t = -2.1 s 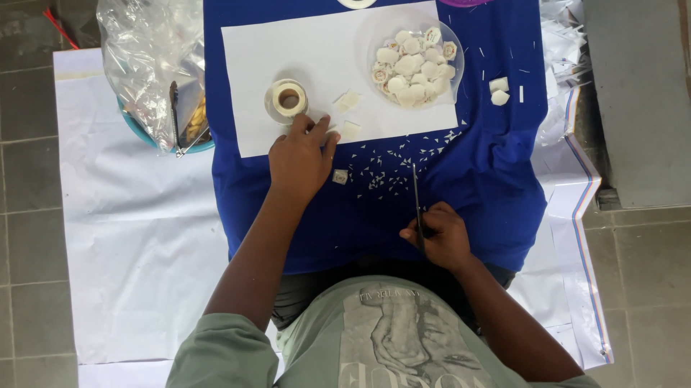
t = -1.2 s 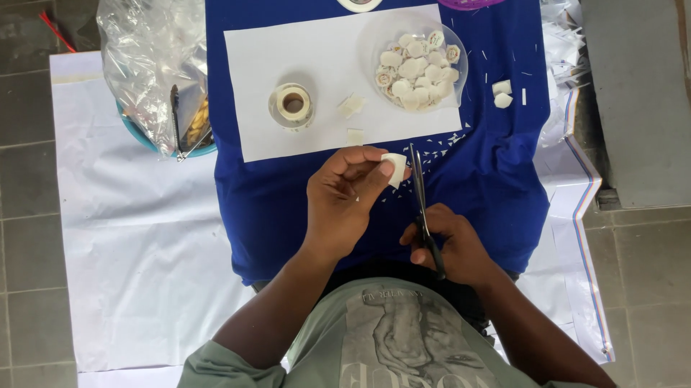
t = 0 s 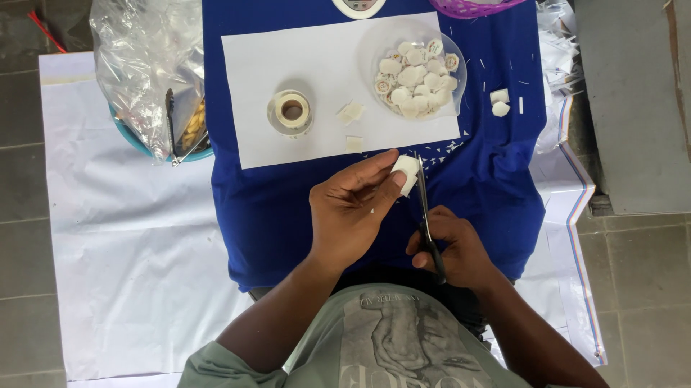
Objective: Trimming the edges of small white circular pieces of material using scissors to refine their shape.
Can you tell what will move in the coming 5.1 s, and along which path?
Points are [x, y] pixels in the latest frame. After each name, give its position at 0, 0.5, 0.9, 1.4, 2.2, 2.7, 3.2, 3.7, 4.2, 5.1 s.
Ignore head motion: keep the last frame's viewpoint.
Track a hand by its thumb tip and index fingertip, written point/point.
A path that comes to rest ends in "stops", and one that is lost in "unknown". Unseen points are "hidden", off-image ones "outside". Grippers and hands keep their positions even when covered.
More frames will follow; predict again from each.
black-handled scissors: [425, 218] [428, 218] [427, 221] [429, 222] [428, 223] [439, 211] [493, 180] [508, 169] [489, 175] [420, 220]
small white printed label: [406, 172] [400, 176] [406, 181] [405, 182] [404, 182] [401, 183] [424, 192] [425, 181] [415, 186] [396, 174]
small white printed label: hidden hidden [378, 188] [378, 190] [376, 190] [374, 189] [383, 202] [385, 194] [384, 194] [368, 186]
left hand: [401, 179]/[393, 153] [394, 174]/[395, 155] [393, 181]/[396, 147] [392, 184]/[392, 149] [388, 185]/[390, 150] [388, 185]/[389, 149] [407, 193]/[417, 153] [416, 190]/[418, 180] [415, 188]/[413, 189] [398, 170]/[392, 179]
right hand: [409, 266]/[410, 252] [412, 267]/[416, 252] [416, 273]/[418, 254] [418, 270]/[421, 257] [418, 272]/[420, 257] [418, 251]/[423, 242] [424, 198]/[435, 192] [424, 185]/[430, 188] [414, 196]/[420, 196] [410, 272]/[413, 254]

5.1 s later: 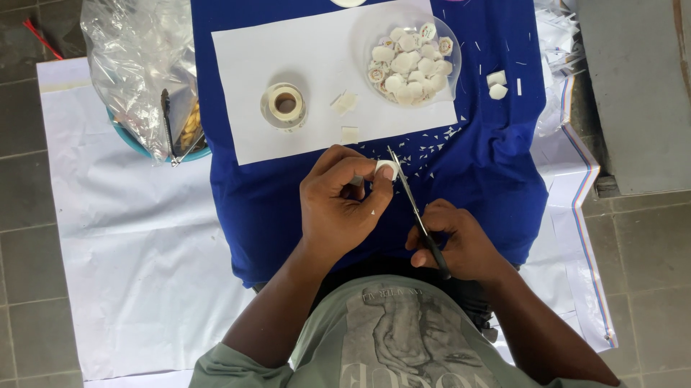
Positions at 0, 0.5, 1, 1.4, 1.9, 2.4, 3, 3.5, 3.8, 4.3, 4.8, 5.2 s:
black-handled scissors: [417, 213] [436, 194] [486, 164] [457, 171] [424, 211] [426, 211] [435, 201] [458, 124] [459, 80] [454, 145] [465, 159] [442, 174]
small white printed label: [387, 169] [397, 172] [420, 195] [417, 190] [398, 179] [399, 179] [402, 179] [410, 166] [398, 113] stops
small white printed label: [357, 183] [367, 183] [381, 200] [375, 186] [358, 178] [358, 178] [361, 179] [366, 175] [365, 162] [399, 186] [408, 192] [396, 177]
left hand: [387, 165]/[382, 174] [397, 171]/[394, 177] [414, 196]/[413, 198] [403, 182]/[403, 189] [387, 171]/[385, 179] [388, 172]/[386, 180] [390, 174]/[388, 180] [384, 172]/[394, 168] [359, 160]/[377, 142] [391, 186]/[386, 126] [406, 192]/[412, 143] [389, 178]/[389, 175]
right hand: [408, 266]/[411, 248] [412, 232]/[417, 228] [426, 191]/[424, 199] [415, 214]/[421, 216] [417, 260]/[424, 245] [419, 262]/[428, 250] [415, 239]/[426, 234] [412, 168]/[421, 167] [422, 122]/[432, 124] [409, 191]/[417, 180] [418, 190]/[425, 185] [416, 222]/[420, 203]

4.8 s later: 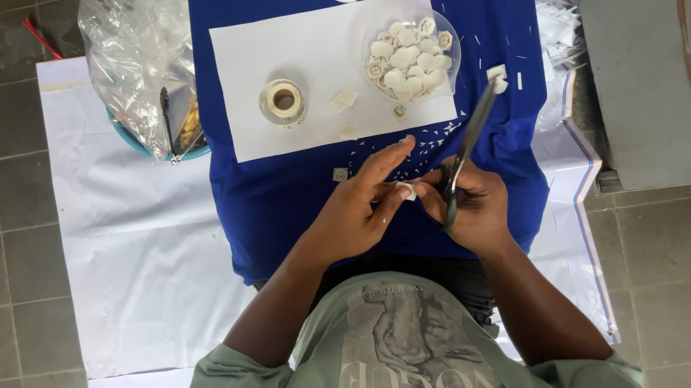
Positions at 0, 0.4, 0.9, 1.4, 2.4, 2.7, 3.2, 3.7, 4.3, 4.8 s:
black-handled scissors: [464, 156] [441, 172] [418, 209] [424, 204] [417, 209] stops
small white printed label: [406, 190] [394, 175] [381, 163] [381, 154] [384, 157] [382, 156] [384, 159] [377, 159] [382, 161] [374, 156]
left hand: [404, 191]/[410, 141] [387, 176]/[387, 173] [372, 158]/[375, 163] [374, 156]/[375, 154] [389, 164]/[382, 159] [388, 164]/[381, 159] [389, 167]/[379, 162] [372, 162]/[365, 159] [383, 163]/[372, 159] [368, 158]/[368, 152]
right hand: [417, 188]/[423, 183] [415, 220]/[419, 201] [411, 256]/[417, 240] [411, 248]/[417, 234] [405, 249]/[415, 241] [406, 259]/[411, 239] [405, 251]/[417, 241] [404, 253]/[413, 237] [408, 253]/[420, 241] [405, 253]/[413, 235]

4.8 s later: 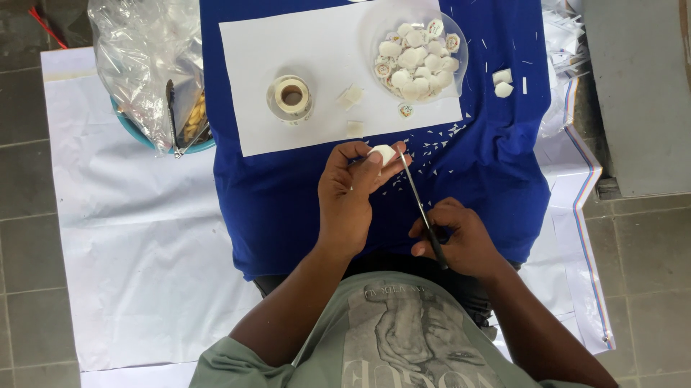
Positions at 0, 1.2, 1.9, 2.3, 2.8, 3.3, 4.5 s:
black-handled scissors: [421, 209] [463, 180] [438, 193] [435, 193] [425, 193] [422, 197] [412, 211]
small white printed label: hidden [350, 171] [350, 171] [350, 171] [350, 171] [350, 171] [376, 170]
left hand: [377, 156]/[376, 150] [403, 81]/[401, 72] [413, 142]/[413, 116] [406, 124]/[408, 108] [403, 128]/[408, 123] [396, 69]/[396, 42] [381, 171]/[372, 162]
right hand: [408, 253]/[416, 235] [434, 210]/[439, 215] [421, 210]/[435, 223] [422, 211]/[436, 222] [418, 215]/[436, 226] [416, 219]/[431, 224] [404, 246]/[408, 236]

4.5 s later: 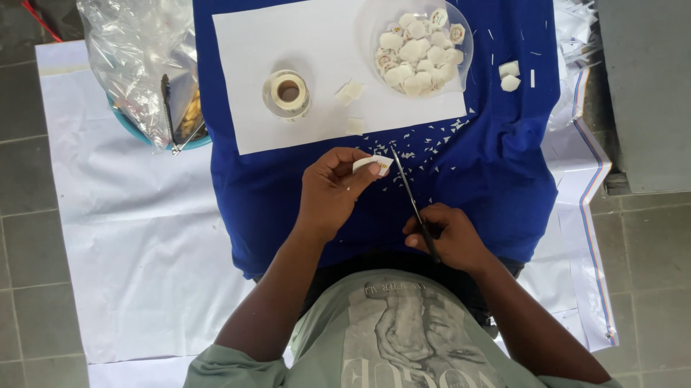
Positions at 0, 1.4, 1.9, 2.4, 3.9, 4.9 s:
black-handled scissors: [413, 206] [477, 147] [509, 151] [459, 179] [481, 163] [428, 211]
small white printed label: [376, 165] [420, 191] [428, 180] [408, 190] [424, 192] [404, 177]
left hand: [382, 166]/[372, 156] [409, 196]/[421, 191] [384, 185]/[400, 178] [403, 187]/[404, 187] [413, 193]/[416, 192] [395, 175]/[394, 181]
right hand: [404, 242]/[409, 231] [435, 195]/[429, 197] [439, 178]/[439, 187] [408, 219]/[416, 213] [424, 203]/[432, 193] [421, 274]/[414, 247]

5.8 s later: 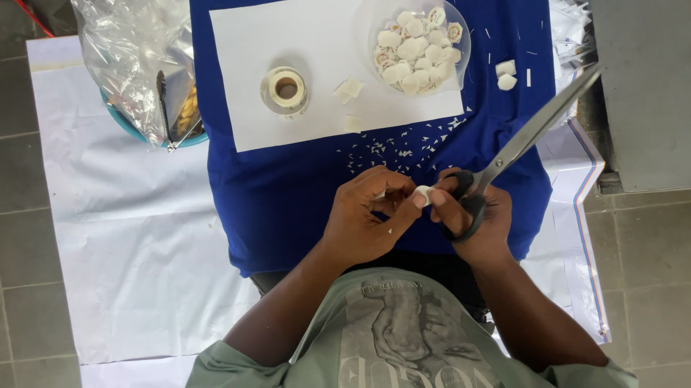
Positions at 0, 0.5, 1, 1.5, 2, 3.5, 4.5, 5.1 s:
black-handled scissors: [501, 162] [434, 200] [430, 211] [431, 213] [442, 195] [502, 122] [474, 152] [424, 198]
small white printed label: [423, 194] [405, 182] [408, 181] [407, 180] [407, 182] hidden hidden hidden
small white printed label: hidden hidden hidden hidden hidden hidden [421, 184] [401, 166]
left hand: [420, 197]/[417, 195] [399, 177]/[396, 183] stops
right hand: [431, 191]/[431, 195] [417, 261]/[413, 232] [429, 278]/[420, 250] [433, 282]/[421, 250] [424, 248]/[425, 234] [462, 145]/[467, 157] [419, 195]/[428, 191] [412, 263]/[416, 237]

